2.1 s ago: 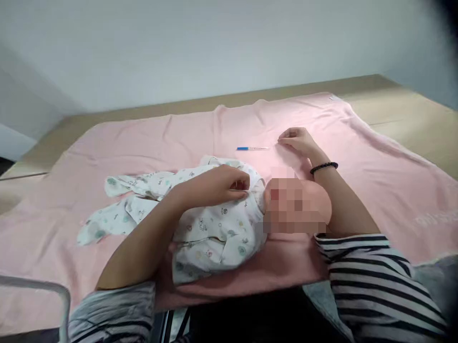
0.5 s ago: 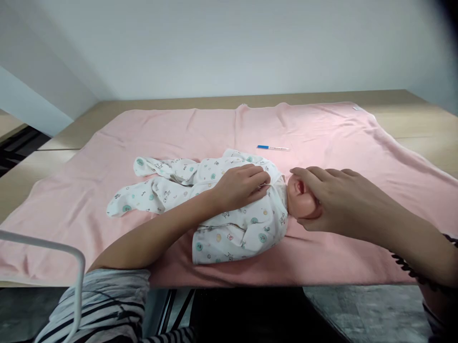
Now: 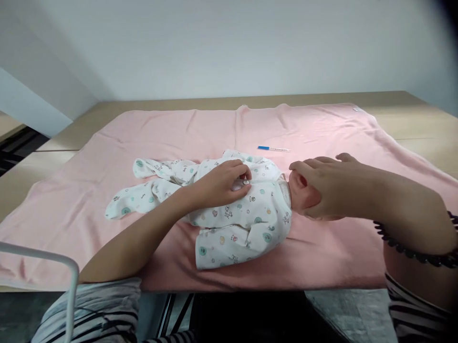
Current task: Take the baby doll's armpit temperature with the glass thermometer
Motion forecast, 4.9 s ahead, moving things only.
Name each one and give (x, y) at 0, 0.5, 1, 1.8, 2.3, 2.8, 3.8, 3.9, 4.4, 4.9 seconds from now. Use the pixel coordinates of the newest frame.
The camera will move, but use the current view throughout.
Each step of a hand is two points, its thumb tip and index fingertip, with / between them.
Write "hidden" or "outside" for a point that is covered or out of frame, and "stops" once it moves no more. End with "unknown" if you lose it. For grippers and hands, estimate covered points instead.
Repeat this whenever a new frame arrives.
left hand: (250, 188)/(249, 185) (245, 186)/(242, 186) (244, 185)/(241, 186) (241, 190)/(239, 194) (222, 192)/(234, 184) (220, 186)/(217, 189) (214, 186)/(217, 195) (214, 187)/(212, 195) (218, 190)/(213, 198) (210, 191)/(209, 203)
right hand: (304, 191)/(307, 188) (267, 189)/(251, 181) (257, 189)/(256, 192) (252, 191)/(252, 196) (249, 192)/(249, 196) (246, 193)/(241, 192) (246, 195)/(239, 192) (246, 195)/(240, 190) (272, 198)/(263, 199) (269, 198)/(270, 203)

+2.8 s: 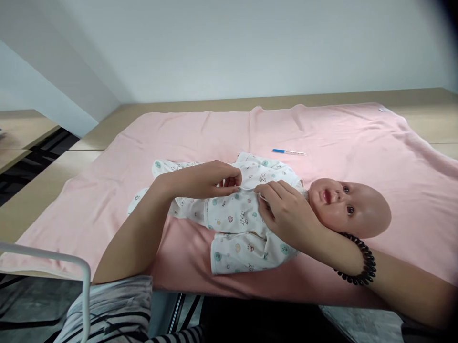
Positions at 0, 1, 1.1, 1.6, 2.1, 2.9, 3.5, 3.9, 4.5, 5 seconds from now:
white patterned baby shirt: (252, 212) (252, 214) (251, 212) (252, 215) (254, 214) (256, 220) (255, 219) (255, 219) (255, 219) (250, 220)
left hand: (236, 192)/(233, 194) (230, 190)/(232, 200) (229, 191)/(228, 200) (234, 195)/(229, 203) (226, 196)/(224, 207) (218, 240)/(221, 247) (225, 188)/(228, 192) (218, 186)/(224, 188) (227, 163)/(236, 152) (236, 169)/(237, 164)
right hand: (263, 200)/(256, 197) (262, 201)/(255, 197) (262, 201)/(255, 195) (289, 205)/(279, 206) (286, 205)/(287, 211) (306, 254)/(297, 258) (301, 202)/(285, 204) (298, 205)/(290, 205) (314, 158)/(317, 143) (307, 156)/(305, 155)

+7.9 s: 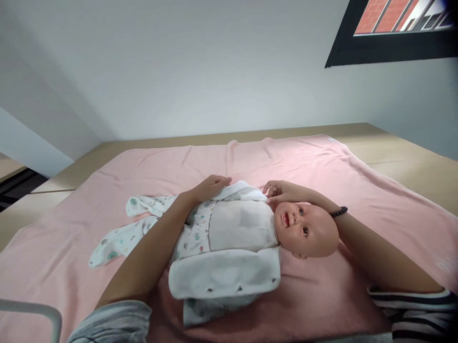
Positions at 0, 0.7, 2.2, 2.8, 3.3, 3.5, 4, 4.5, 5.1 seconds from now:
left hand: (232, 179)/(222, 192) (238, 189)/(228, 198) (193, 245)/(205, 236) unknown
right hand: (267, 203)/(263, 195) (271, 196)/(258, 186) (291, 227)/(279, 228) (271, 294)/(265, 296) (269, 233)/(268, 235) (276, 208)/(274, 212) (276, 180)/(272, 181) (275, 166)/(256, 182) (267, 167)/(242, 185)

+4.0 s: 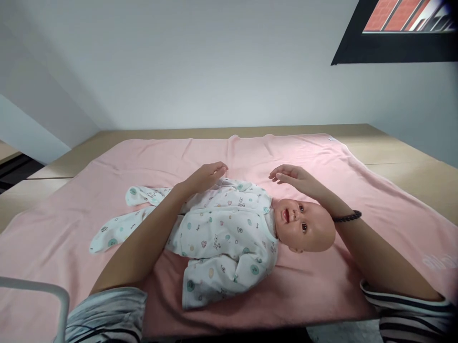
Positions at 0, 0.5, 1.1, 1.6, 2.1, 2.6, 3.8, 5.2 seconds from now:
left hand: (225, 168)/(226, 175) (224, 175)/(217, 184) (228, 182)/(220, 188) stops
right hand: (276, 176)/(272, 177) (276, 162)/(256, 177) (268, 163)/(242, 180) (270, 164)/(243, 183) (269, 166)/(243, 185) (271, 163)/(242, 184) (268, 164)/(241, 182) (266, 166)/(242, 180)

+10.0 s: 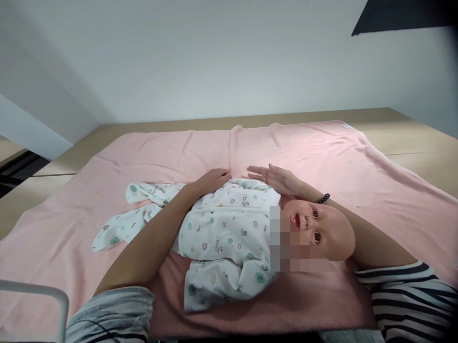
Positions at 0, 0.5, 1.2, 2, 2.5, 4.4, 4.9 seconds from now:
right hand: (267, 162)/(249, 169) (269, 161)/(250, 167) (270, 163)/(247, 177) (273, 167)/(248, 182) (272, 162)/(246, 185) (292, 274)/(274, 256) unknown

